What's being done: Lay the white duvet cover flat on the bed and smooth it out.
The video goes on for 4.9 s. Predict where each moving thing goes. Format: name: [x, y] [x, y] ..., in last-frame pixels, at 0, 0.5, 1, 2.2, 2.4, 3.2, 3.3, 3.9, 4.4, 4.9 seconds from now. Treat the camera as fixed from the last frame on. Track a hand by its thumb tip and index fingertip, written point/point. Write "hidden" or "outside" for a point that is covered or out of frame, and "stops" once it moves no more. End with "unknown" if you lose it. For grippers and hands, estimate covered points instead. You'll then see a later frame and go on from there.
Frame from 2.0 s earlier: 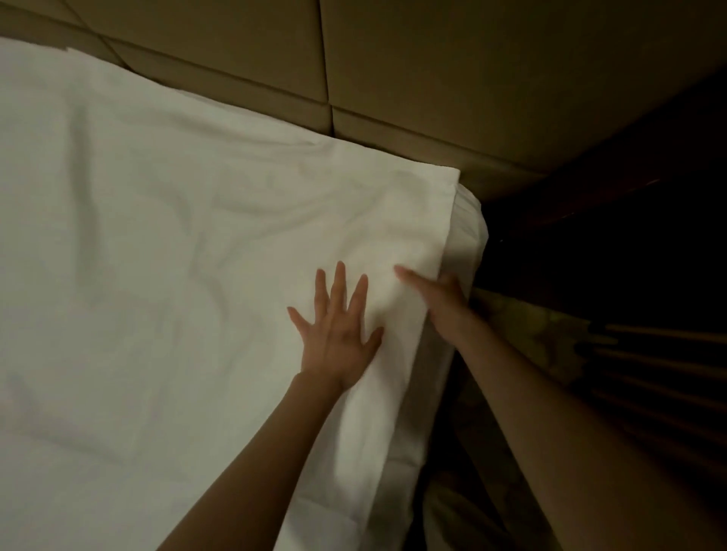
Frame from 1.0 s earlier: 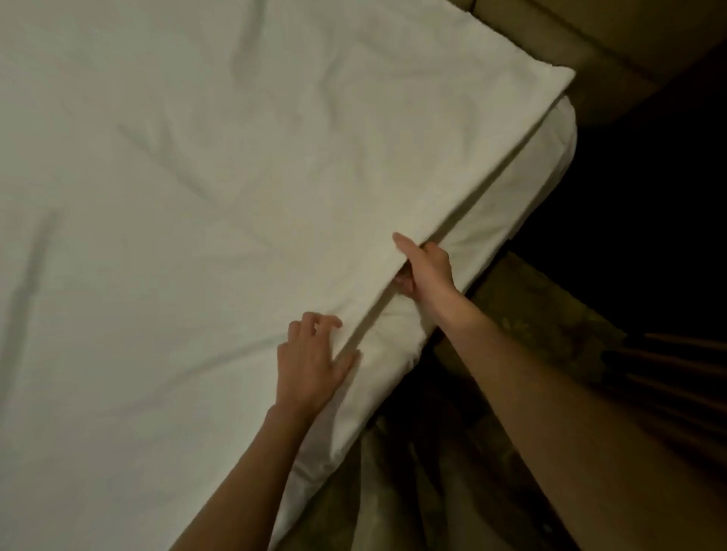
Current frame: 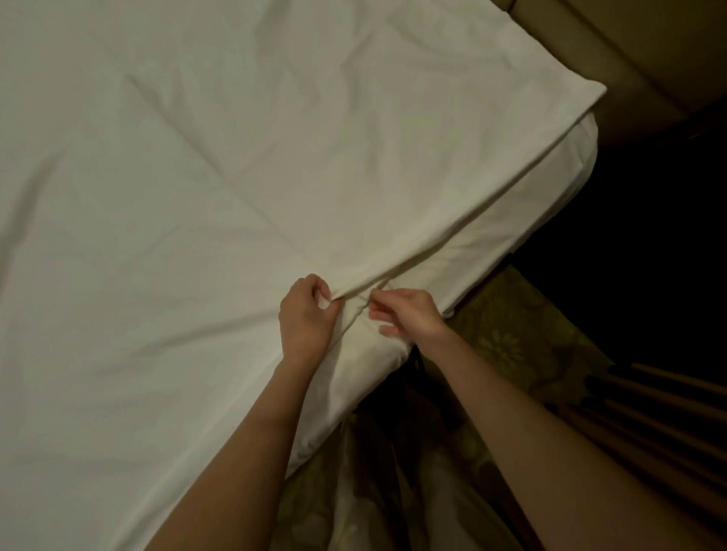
white duvet cover: [216, 204] [199, 238] [158, 275] [168, 278] [155, 278] [189, 254] [195, 248] [216, 237] [219, 231] [242, 211]
left hand: [336, 299]/[327, 298] [280, 447]/[273, 454] [211, 469]/[201, 480] [239, 511]/[228, 487] [221, 526]/[214, 503] [259, 446]/[265, 424] [266, 478]/[270, 457] [312, 413]/[306, 408] [308, 435]/[310, 409] [348, 356]/[357, 346]
right hand: [372, 293]/[372, 300] [366, 307]/[354, 304] [290, 339]/[287, 359] [312, 407]/[292, 384] [298, 404]/[278, 384] [350, 331]/[345, 326] [360, 351]/[361, 344] [353, 332]/[351, 334] [421, 236]/[426, 238] [531, 101]/[525, 108]

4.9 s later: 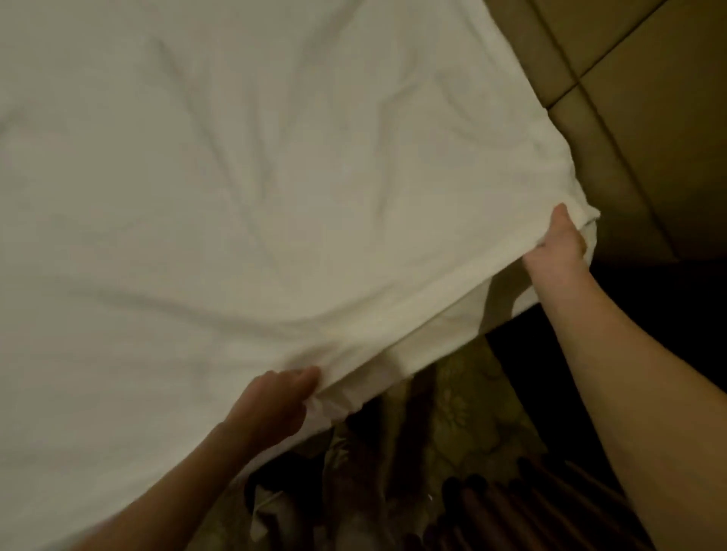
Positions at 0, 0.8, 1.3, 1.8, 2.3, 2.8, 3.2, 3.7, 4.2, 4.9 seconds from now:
white duvet cover: [233, 204] [203, 233] [88, 273] [54, 286] outside outside outside outside [20, 264] [113, 196]
left hand: [296, 399]/[309, 389] [172, 462]/[167, 447] outside outside outside outside outside outside outside outside
right hand: [549, 203]/[541, 206] [262, 413]/[259, 421] [138, 473]/[133, 500] [157, 498]/[134, 529] [9, 432]/[4, 442] outside outside outside outside [82, 88]/[98, 91]

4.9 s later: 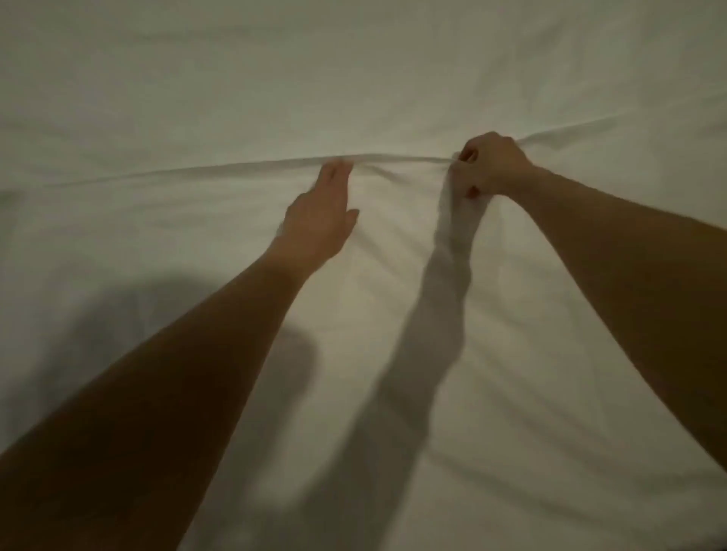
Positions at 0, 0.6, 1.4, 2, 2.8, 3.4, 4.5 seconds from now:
white duvet cover: [363, 239] [422, 232] [483, 224] [456, 286] [418, 326] [452, 322] [469, 322]
left hand: [357, 203]/[347, 156] [425, 151]/[421, 153] [540, 212]/[535, 167] [522, 518]/[512, 454] outside/[435, 527] outside/[572, 535] [644, 503]/[622, 497]
right hand: [461, 168]/[459, 168] [482, 131]/[477, 127] [606, 163]/[625, 131] [617, 395]/[623, 354] [555, 516]/[546, 470] [657, 508]/[643, 487] [708, 497]/[713, 501]

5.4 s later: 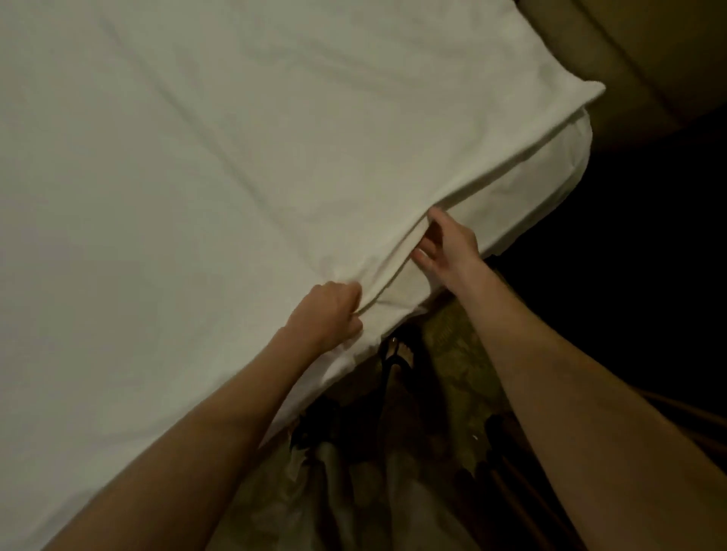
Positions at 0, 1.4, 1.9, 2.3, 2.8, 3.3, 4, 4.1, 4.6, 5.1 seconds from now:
white duvet cover: [216, 199] [292, 65] [336, 36] [346, 36] [353, 15] [358, 8] [307, 47] [301, 36] outside outside
left hand: [356, 315]/[350, 306] [431, 229]/[418, 220] [486, 164]/[480, 163] [499, 123]/[493, 116] [483, 107]/[473, 109] [466, 62]/[453, 66] outside outside outside outside
right hand: [423, 208]/[418, 215] [491, 153]/[488, 168] [511, 148]/[516, 144] [526, 134]/[514, 148] [520, 139]/[518, 141] [532, 142]/[520, 148] [450, 54]/[477, 38] [425, 61]/[457, 39] outside outside

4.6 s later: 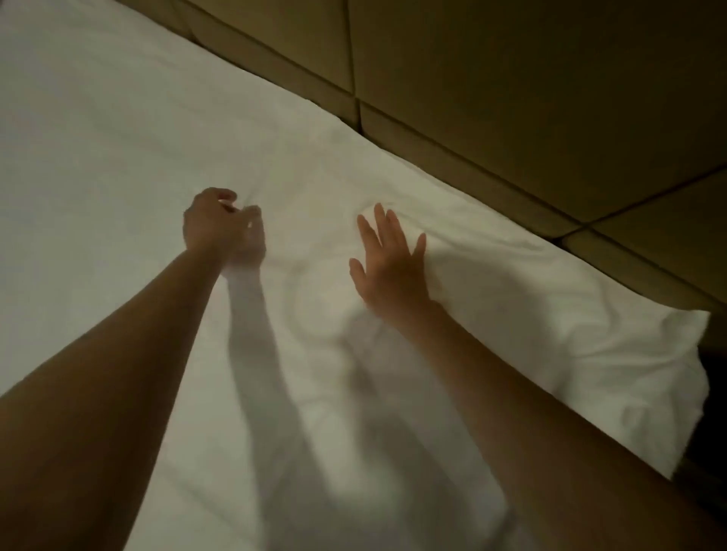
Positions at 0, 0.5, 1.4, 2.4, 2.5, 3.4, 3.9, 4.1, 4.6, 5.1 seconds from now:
white duvet cover: [267, 307] [286, 283] [286, 340] [193, 391] [199, 386] [143, 508] outside outside [184, 377] [184, 377]
left hand: [253, 207]/[231, 195] [226, 163]/[215, 160] [283, 399]/[256, 360] [79, 374]/[79, 377] [78, 372]/[78, 369] [87, 541]/[58, 517] outside outside outside unknown
right hand: [355, 258]/[362, 214] [332, 245]/[333, 198] [347, 411]/[328, 364] [160, 250]/[163, 243] [148, 243]/[149, 235] [130, 468]/[108, 433] outside outside outside unknown

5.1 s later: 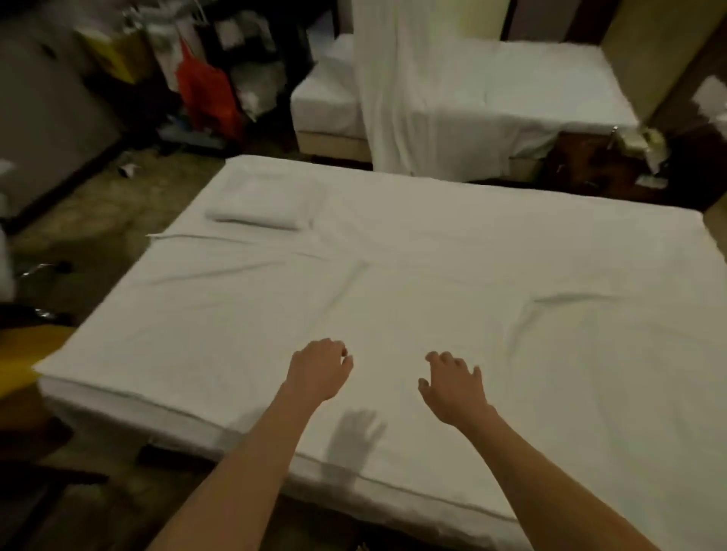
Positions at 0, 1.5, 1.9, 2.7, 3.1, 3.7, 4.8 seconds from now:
white duvet cover: [409, 312] [409, 312] [409, 312] [168, 256] [185, 251] [234, 253] [221, 248]
left hand: [350, 352]/[345, 352] outside [49, 276]/[53, 283] [112, 281]/[113, 285] [108, 263]/[113, 268] [125, 267]/[120, 268] [134, 265]/[133, 266]
right hand: [420, 376]/[428, 356] [5, 263]/[30, 256] [62, 290]/[81, 289] [119, 271]/[127, 267] [69, 289]/[85, 294] [112, 266]/[135, 279] [124, 280]/[134, 276]

